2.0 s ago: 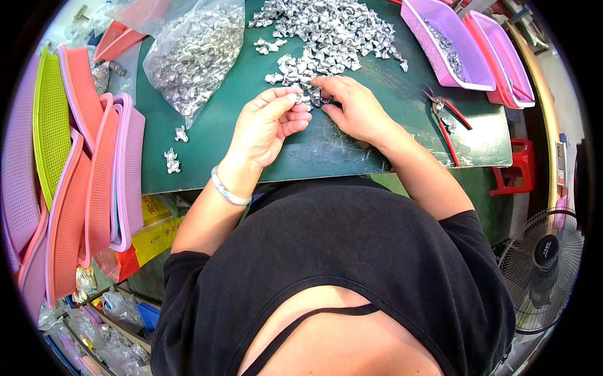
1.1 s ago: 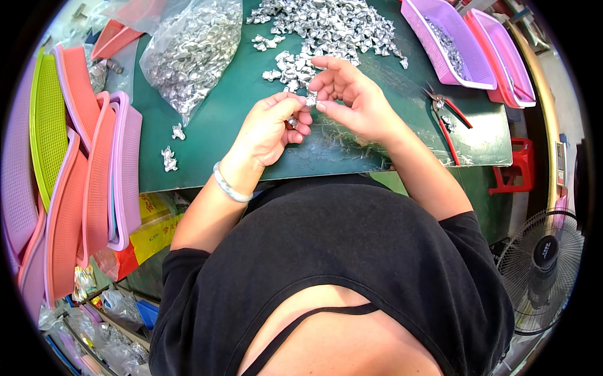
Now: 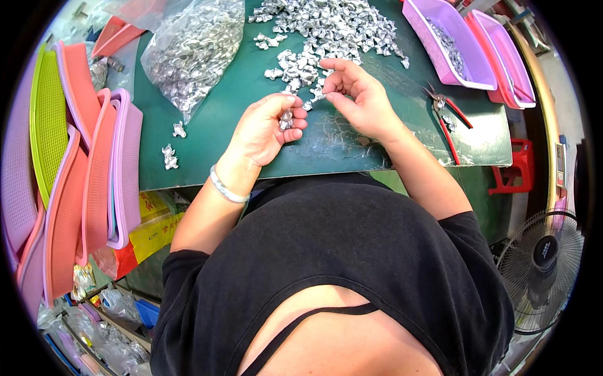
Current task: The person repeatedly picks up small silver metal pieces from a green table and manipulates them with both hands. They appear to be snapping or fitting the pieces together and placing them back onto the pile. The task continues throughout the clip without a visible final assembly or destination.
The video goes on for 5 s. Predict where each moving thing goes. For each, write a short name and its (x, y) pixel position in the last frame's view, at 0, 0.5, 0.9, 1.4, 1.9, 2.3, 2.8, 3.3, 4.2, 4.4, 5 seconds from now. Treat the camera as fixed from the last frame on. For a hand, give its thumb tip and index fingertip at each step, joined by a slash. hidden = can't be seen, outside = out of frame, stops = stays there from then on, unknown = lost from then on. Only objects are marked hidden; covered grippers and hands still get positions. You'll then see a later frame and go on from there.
handful of silver metal pieces: (285, 119) (290, 123) (287, 121) (288, 116) (293, 124) (293, 128) (286, 126) (278, 121) (276, 123) (266, 123) (274, 130)
small silver metal piece: (318, 94) (311, 97) (306, 97) (299, 109) hidden hidden hidden hidden hidden hidden hidden
small silver metal piece: hidden hidden hidden (318, 99) (318, 105) (316, 104) (306, 102) hidden hidden hidden hidden
left hand: (288, 98)/(297, 105) (297, 98)/(306, 108) (296, 96)/(304, 108) (288, 103)/(295, 99) (300, 97)/(309, 106) (303, 102)/(309, 113) (292, 100)/(299, 112) (273, 100)/(279, 106) (280, 100)/(288, 109) (262, 104)/(268, 108) (278, 103)/(287, 112)
right hand: (332, 96)/(323, 66) (327, 103)/(317, 71) (328, 102)/(315, 75) (326, 99)/(314, 74) (323, 96)/(313, 67) (322, 94)/(313, 63) (313, 112)/(300, 87) (320, 99)/(311, 70) (306, 115)/(296, 86) (309, 112)/(294, 86) (308, 104)/(298, 75)

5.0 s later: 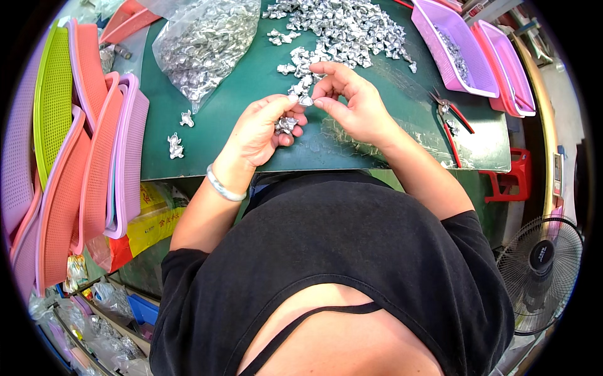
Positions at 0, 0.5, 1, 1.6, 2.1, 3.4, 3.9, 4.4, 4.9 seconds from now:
handful of silver metal pieces: (285, 124) (281, 124) (271, 125) (280, 127) (274, 125) (283, 127) (278, 128) (275, 124) (277, 120)
left hand: (291, 97)/(299, 107) (287, 99)/(289, 110) (273, 103)/(274, 105) (290, 97)/(295, 108) (278, 95)/(284, 108) (294, 94)/(298, 107) (285, 98)/(290, 108) (279, 96)/(285, 106) (280, 96)/(283, 100)
right hand: (320, 100)/(312, 71) (319, 95)/(312, 67) (308, 103)/(300, 74) (308, 104)/(297, 74) (312, 100)/(297, 74) (308, 96)/(299, 66) (314, 105)/(297, 84) (323, 105)/(303, 84) (331, 106)/(317, 77)

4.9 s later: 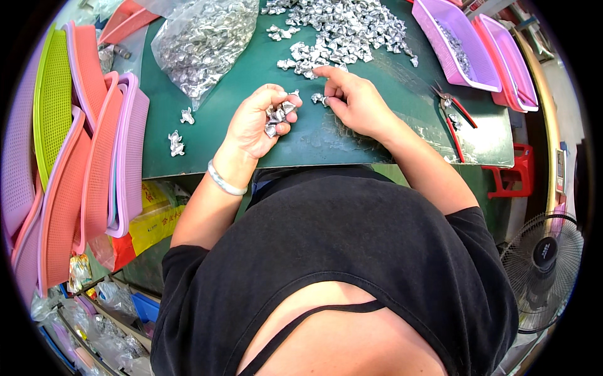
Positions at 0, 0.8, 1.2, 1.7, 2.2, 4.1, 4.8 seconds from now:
handful of silver metal pieces: (278, 116) (285, 119) (283, 117) (281, 115) (292, 120) (268, 118) (290, 118)
small silver metal piece: hidden (316, 108) (318, 104) (319, 96) (315, 96) (276, 95) hidden
left hand: (280, 91)/(283, 95) (295, 92)/(301, 102) unknown
right hand: (332, 101)/(318, 72) (321, 104)/(311, 73) (322, 110)/(308, 80) (326, 101)/(316, 66) (328, 91)/(316, 53) (299, 100)/(286, 73) (312, 98)/(305, 56)

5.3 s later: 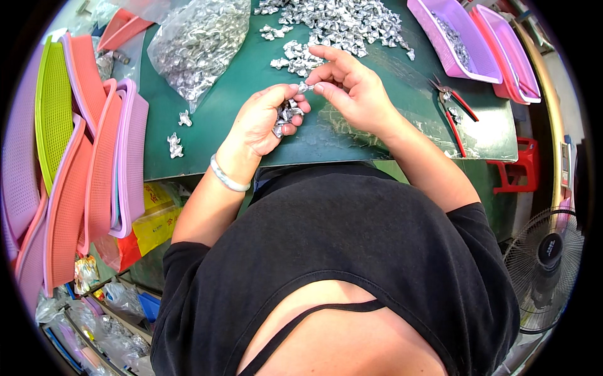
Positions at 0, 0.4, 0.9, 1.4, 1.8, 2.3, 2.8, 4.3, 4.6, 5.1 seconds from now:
handful of silver metal pieces: (286, 115) (290, 109) outside hidden hidden hidden hidden hidden hidden hidden
pile of silver metal pieces: (335, 23) (335, 23) (335, 23) (335, 23) (335, 23) (342, 23) (338, 36) (347, 45) stops
small silver metal piece: (304, 87) (306, 85) outside hidden hidden hidden hidden hidden hidden hidden
left hand: (294, 86)/(299, 96) (295, 83)/(299, 88) outside outside outside outside (338, 29)/(328, 18) (339, 42)/(332, 46) (346, 45)/(344, 45) (347, 41)/(350, 45)
right hand: (321, 86)/(311, 52) (326, 86)/(316, 50) (339, 83)/(335, 58) (344, 76)/(342, 56) (346, 69)/(345, 51) (357, 66)/(356, 47) (365, 59)/(373, 32) (351, 48)/(347, 24) (361, 43)/(358, 20) (363, 44)/(362, 22)

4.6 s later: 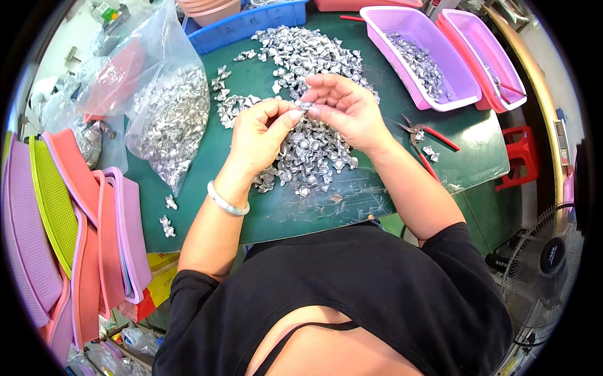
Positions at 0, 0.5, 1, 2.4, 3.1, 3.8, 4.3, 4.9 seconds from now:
left hand: (298, 115)/(298, 113) (298, 112)/(303, 112) (295, 111)/(297, 111) (276, 108)/(281, 103) (291, 122)/(292, 117) (294, 109)/(293, 117) (289, 107)/(291, 114) (277, 133)/(280, 130)
right hand: (313, 110)/(307, 82) (316, 109)/(312, 82) (316, 113)/(315, 77) (315, 128)/(299, 104) (312, 119)/(297, 95) (316, 118)/(302, 93) (310, 126)/(302, 96) (303, 137)/(291, 117)

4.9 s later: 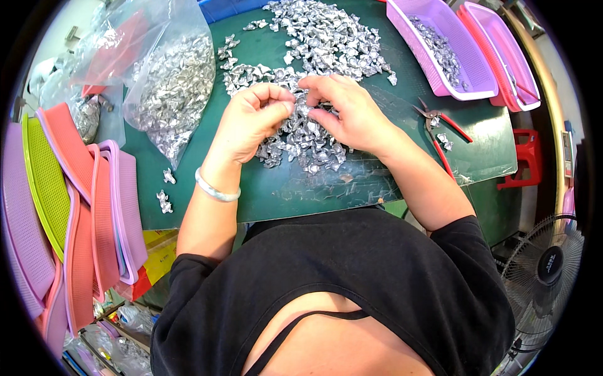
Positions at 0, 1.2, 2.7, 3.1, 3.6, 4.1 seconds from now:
left hand: (289, 104)/(291, 102) (300, 102)/(297, 112) (296, 103)/(303, 105) (299, 100)/(301, 112) (296, 99)/(302, 109) (297, 94)/(303, 111)
right hand: (316, 111)/(305, 89) (321, 102)/(312, 65) (323, 108)/(312, 78) (324, 99)/(314, 73) (319, 115)/(306, 70) (318, 110)/(307, 67)

